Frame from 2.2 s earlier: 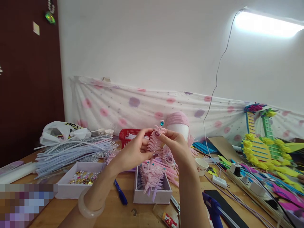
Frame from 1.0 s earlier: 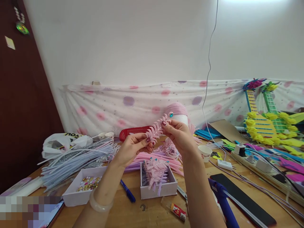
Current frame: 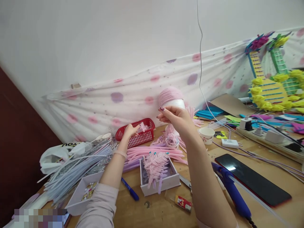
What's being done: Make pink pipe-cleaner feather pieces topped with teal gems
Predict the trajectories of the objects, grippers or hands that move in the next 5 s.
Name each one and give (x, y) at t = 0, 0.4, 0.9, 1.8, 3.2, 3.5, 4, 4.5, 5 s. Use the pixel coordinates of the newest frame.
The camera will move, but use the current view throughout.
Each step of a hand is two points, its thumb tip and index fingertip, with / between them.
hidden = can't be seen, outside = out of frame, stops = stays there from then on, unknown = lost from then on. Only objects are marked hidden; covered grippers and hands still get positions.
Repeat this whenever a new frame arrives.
pink pipe-cleaner feather with teal gem: hidden (156, 167) (154, 152) (133, 153) (134, 149) (135, 147) (139, 145) (140, 144) (141, 144)
right hand: (160, 109)/(159, 113) (163, 107)/(162, 115) (159, 110)/(160, 117) (134, 157)/(140, 155) (125, 147)/(135, 145) (127, 144)/(135, 142) (131, 138)/(137, 139) (133, 136)/(137, 137) (135, 137)/(139, 139)

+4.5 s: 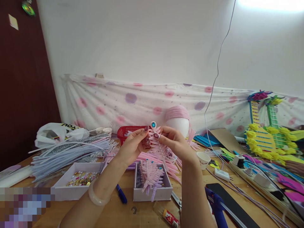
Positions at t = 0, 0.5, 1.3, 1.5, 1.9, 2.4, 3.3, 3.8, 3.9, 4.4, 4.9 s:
pink pipe-cleaner feather with teal gem: (156, 144) (157, 145) (157, 146) (158, 144) (160, 143) (160, 144) (161, 147) (161, 143) (161, 143) stops
left hand: (150, 129)/(149, 133) (149, 134)/(148, 138) (150, 136)/(148, 135) (151, 136)/(149, 136) (151, 137)/(150, 136) (151, 136)/(151, 141) (154, 140)/(151, 142) (155, 138)/(151, 139) (154, 137)/(151, 138) (152, 133)/(152, 134) (154, 139)/(153, 144)
right hand: (155, 135)/(154, 138) (155, 137)/(155, 140) (154, 139)/(155, 141) (157, 137)/(156, 139) (158, 136)/(158, 139) (159, 136)/(158, 138) (157, 143)/(157, 141) (160, 137)/(159, 136) (160, 136)/(159, 135) (161, 133)/(159, 134) (162, 135)/(161, 136)

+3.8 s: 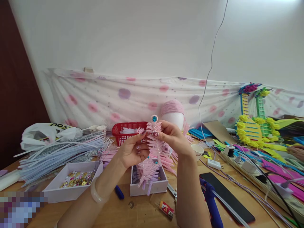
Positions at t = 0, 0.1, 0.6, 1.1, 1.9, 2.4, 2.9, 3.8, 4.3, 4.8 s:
pink pipe-cleaner feather with teal gem: (155, 139) (155, 139) (155, 137) (157, 138) (156, 142) (155, 141) (155, 139) (153, 138) (154, 135) (149, 132)
left hand: (149, 134)/(145, 136) (148, 133)/(145, 134) (146, 130)/(146, 130) (147, 136)/(147, 140) (145, 141)/(144, 145) (145, 139)/(144, 141) (146, 137)/(144, 138) (146, 138)/(146, 139) (145, 139)/(149, 140) (145, 134)/(142, 133)
right hand: (153, 133)/(153, 132) (152, 132)/(153, 132) (154, 129)/(153, 130) (155, 131)/(154, 132) (154, 136)/(153, 138) (152, 135)/(152, 135) (151, 134)/(151, 133) (150, 133)/(151, 133) (151, 128)/(150, 129) (146, 124)/(146, 125)

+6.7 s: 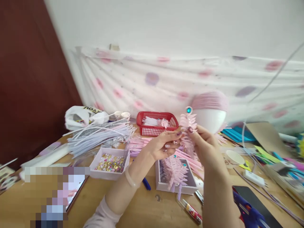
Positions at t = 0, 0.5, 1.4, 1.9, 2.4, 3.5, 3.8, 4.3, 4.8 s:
pink pipe-cleaner feather with teal gem: (189, 133) (197, 129) (202, 133) (203, 136) (206, 136) (200, 128) stops
scissors with pale handles: (200, 198) (204, 203) (213, 214) (205, 206) (209, 181) stops
left hand: (184, 136)/(180, 136) (188, 130)/(184, 131) (192, 129)/(189, 129) (195, 134)/(192, 133) (202, 137)/(197, 140) (193, 126)/(190, 132) (196, 129)/(189, 136) (194, 126)/(188, 134) (191, 128)/(188, 135)

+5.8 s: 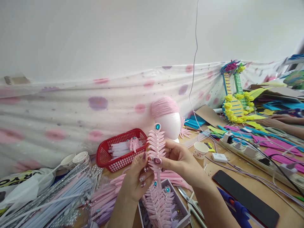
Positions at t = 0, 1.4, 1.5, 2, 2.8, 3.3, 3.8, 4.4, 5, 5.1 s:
left hand: (146, 156)/(148, 163) (150, 159)/(150, 162) (150, 158)/(151, 164) (152, 155)/(151, 162) (150, 155)/(148, 160) (150, 159)/(155, 163) (151, 165)/(154, 170) (153, 167)/(157, 172) (152, 171)/(152, 169) (151, 168)/(149, 169)
right hand: (156, 164)/(151, 153) (158, 166)/(157, 156) (158, 167)/(157, 155) (159, 164)/(157, 151) (157, 159)/(154, 147) (158, 161)/(156, 150) (160, 166)/(159, 156) (163, 164)/(159, 156) (159, 166)/(154, 156) (158, 165)/(154, 155)

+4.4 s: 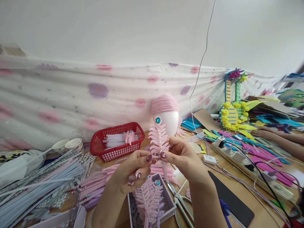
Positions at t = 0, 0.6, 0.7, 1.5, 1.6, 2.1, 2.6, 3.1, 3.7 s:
pink pipe-cleaner feather with teal gem: (159, 142) (157, 143) (157, 143) (162, 141) (161, 140) (163, 139) (165, 138) stops
left hand: (149, 158)/(153, 163) (148, 162)/(149, 160) (147, 160)/(145, 160) (152, 156)/(157, 154) (153, 154)/(156, 155) (154, 156)/(157, 162) (153, 155)/(157, 159) (159, 158)/(150, 162) (158, 154)/(160, 169)
right hand: (160, 156)/(157, 149) (157, 158)/(152, 149) (156, 157)/(152, 148) (161, 153)/(159, 145) (161, 151)/(159, 145) (163, 150)/(160, 143) (163, 150)/(161, 144) stops

